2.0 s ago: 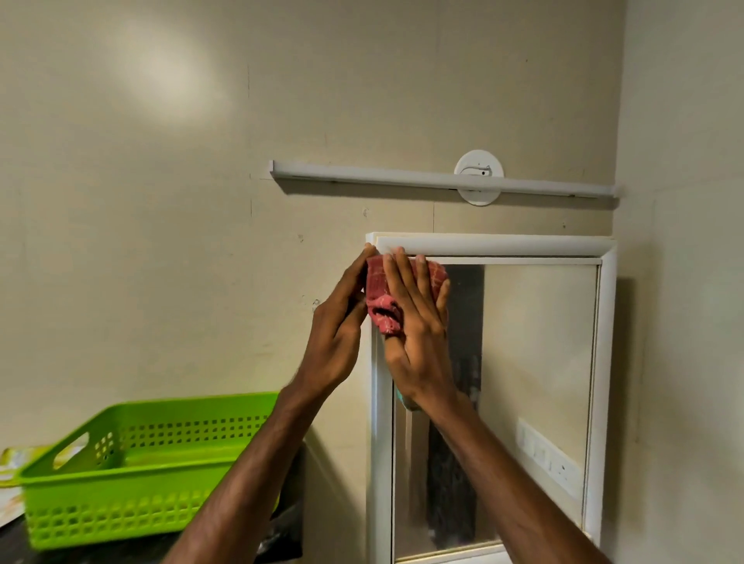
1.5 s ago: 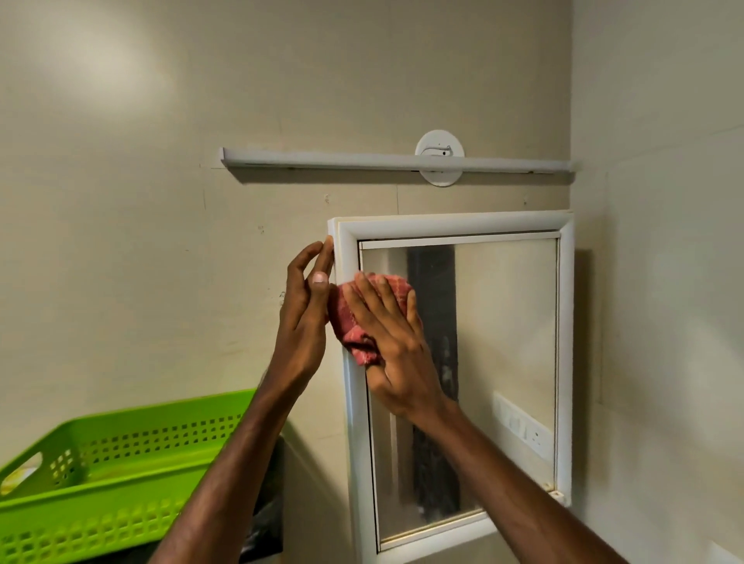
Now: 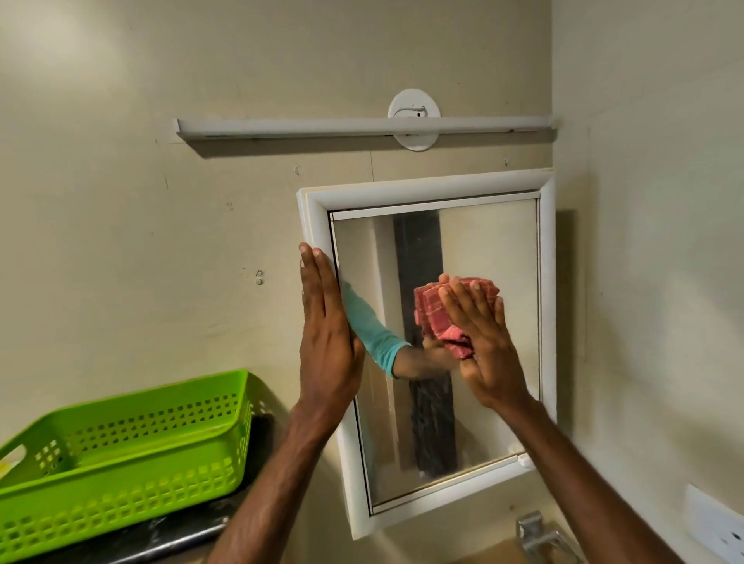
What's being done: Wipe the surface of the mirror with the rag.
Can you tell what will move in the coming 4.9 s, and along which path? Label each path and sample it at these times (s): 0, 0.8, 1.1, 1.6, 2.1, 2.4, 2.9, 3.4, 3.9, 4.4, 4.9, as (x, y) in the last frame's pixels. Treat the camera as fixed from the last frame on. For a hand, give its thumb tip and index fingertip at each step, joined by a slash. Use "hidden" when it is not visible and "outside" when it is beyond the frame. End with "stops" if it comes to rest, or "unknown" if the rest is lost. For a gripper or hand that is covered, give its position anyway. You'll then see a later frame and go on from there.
red checked rag: (459, 314) (533, 291) (534, 321) (446, 337) (393, 361) (424, 349) (355, 361) (362, 422) (354, 433) (482, 378) (464, 377)
left hand: (344, 319)/(317, 255) (354, 299)/(317, 259) (357, 300)/(318, 263) (345, 304)/(319, 260) (336, 321)/(316, 261) (324, 340)/(313, 261) (309, 319)/(310, 262) (323, 333)/(313, 276) (323, 349)/(315, 283) (346, 358)/(323, 300) (356, 363)/(330, 318)
right hand: (460, 340)/(454, 289) (528, 303)/(543, 263) (529, 335)/(543, 297) (444, 358)/(448, 312) (383, 382)/(390, 333) (419, 369)/(423, 321) (338, 388)/(346, 331) (357, 446)/(350, 394) (323, 458)/(362, 411) (458, 383)/(506, 368) (465, 386)/(479, 364)

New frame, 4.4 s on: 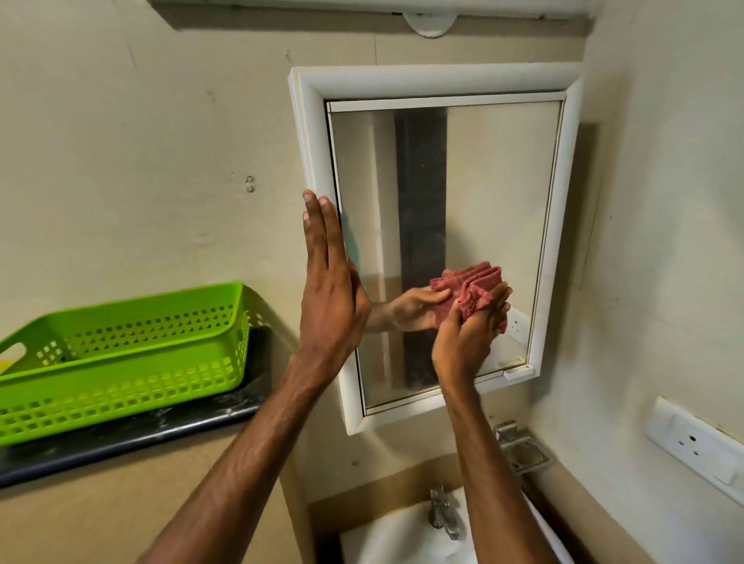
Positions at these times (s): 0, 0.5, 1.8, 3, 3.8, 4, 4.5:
red checked rag: (478, 297) (461, 294) (517, 315) (477, 312) (375, 350) (367, 399) (374, 403)
left hand: (343, 268)/(320, 203) (353, 273)/(326, 225) (358, 266)/(323, 227) (343, 279)/(327, 230) (340, 308)/(312, 239) (324, 318)/(313, 239) (323, 340)/(316, 256)
right hand: (454, 301)/(503, 288) (461, 303)/(477, 283) (508, 322)/(526, 303) (466, 323)/(481, 319) (364, 376)/(362, 337) (353, 426)/(350, 392) (367, 432)/(338, 415)

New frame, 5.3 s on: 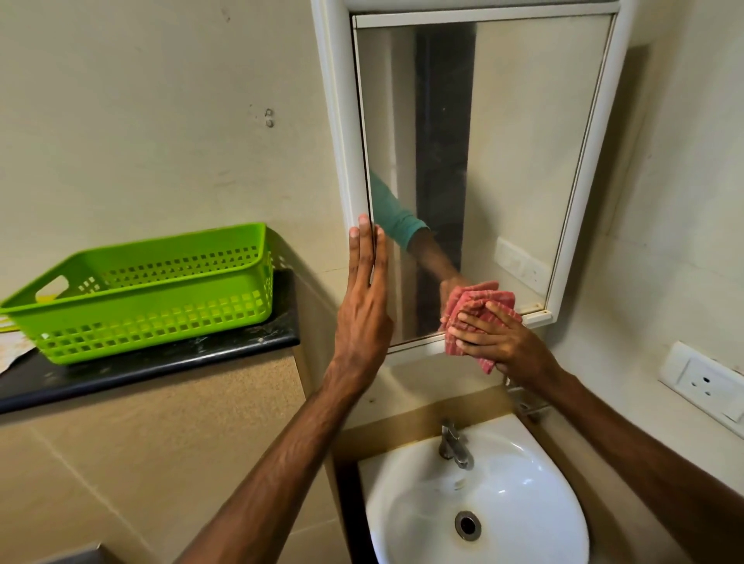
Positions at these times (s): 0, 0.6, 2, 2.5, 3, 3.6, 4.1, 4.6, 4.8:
red checked rag: (478, 323) (405, 353) (520, 315) (537, 315) (565, 324) (493, 333) (449, 345) (401, 364) (381, 384)
left hand: (360, 304)/(377, 230) (365, 304)/(376, 239) (408, 323)/(429, 261) (414, 326)/(432, 264) (419, 330)/(430, 266) (421, 339)/(438, 277) (447, 326)/(441, 287) (363, 338)/(365, 274) (357, 338)/(361, 275)
right hand: (481, 357)/(457, 339) (403, 387)/(379, 378) (520, 340)/(503, 323) (521, 344)/(530, 311) (563, 327)/(571, 314) (479, 345)/(497, 323) (438, 367)/(445, 339) (392, 392)/(398, 356) (358, 425)/(364, 402)

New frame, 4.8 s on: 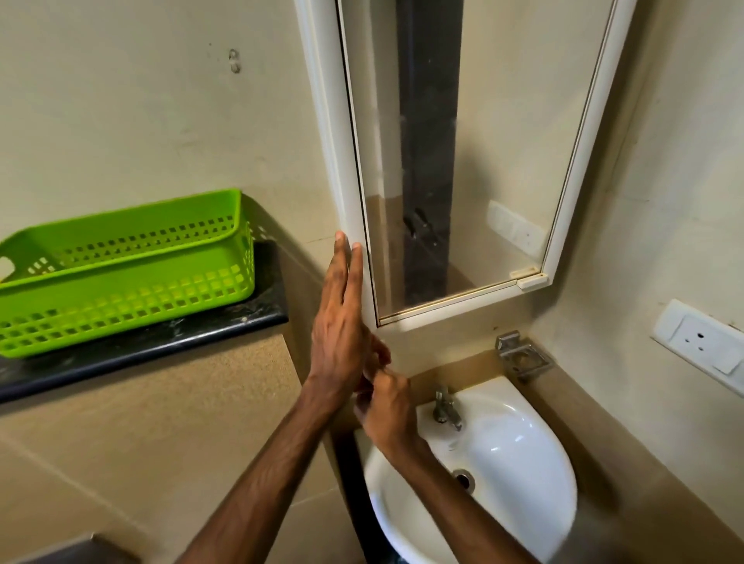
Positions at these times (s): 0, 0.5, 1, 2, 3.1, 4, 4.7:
red checked rag: (377, 357) (510, 291) (434, 295) (382, 283) (575, 116) (390, 91) (431, 39)
left hand: (351, 311)/(352, 244) (351, 320)/(356, 247) (358, 318)/(355, 247) (356, 307)/(343, 243) (360, 201)/(337, 109) (343, 114)/(307, 9) (349, 123)/(316, 17)
right hand: (355, 399)/(360, 376) (506, 302)/(530, 279) (421, 319)/(432, 289) (378, 309)/(371, 270) (556, 148)/(584, 104) (384, 139)/(358, 78) (430, 71)/(424, 7)

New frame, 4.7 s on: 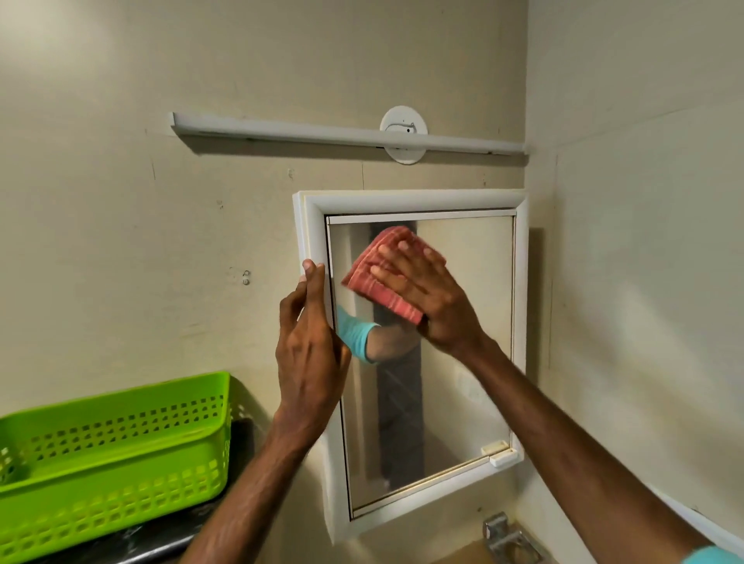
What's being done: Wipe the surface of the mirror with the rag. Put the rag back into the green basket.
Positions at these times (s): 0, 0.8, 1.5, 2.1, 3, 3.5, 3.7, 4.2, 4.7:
red checked rag: (393, 274) (383, 344) (317, 397) (112, 350) (127, 360) (121, 363) (131, 364) (152, 365) (142, 387)
left hand: (332, 336)/(313, 269) (339, 333)/(303, 278) (277, 383)/(275, 382) (79, 340)/(79, 333) (105, 345)/(118, 344) (103, 353)/(126, 355) (108, 357)/(131, 359) (95, 397)/(126, 378) (78, 407)/(83, 408)
right hand: (394, 293)/(388, 258) (376, 371)/(371, 328) (310, 384)/(311, 368) (129, 292)/(121, 341) (136, 348)/(119, 340) (131, 415)/(116, 349) (154, 401)/(127, 347) (180, 319)/(164, 307) (144, 333)/(107, 341)

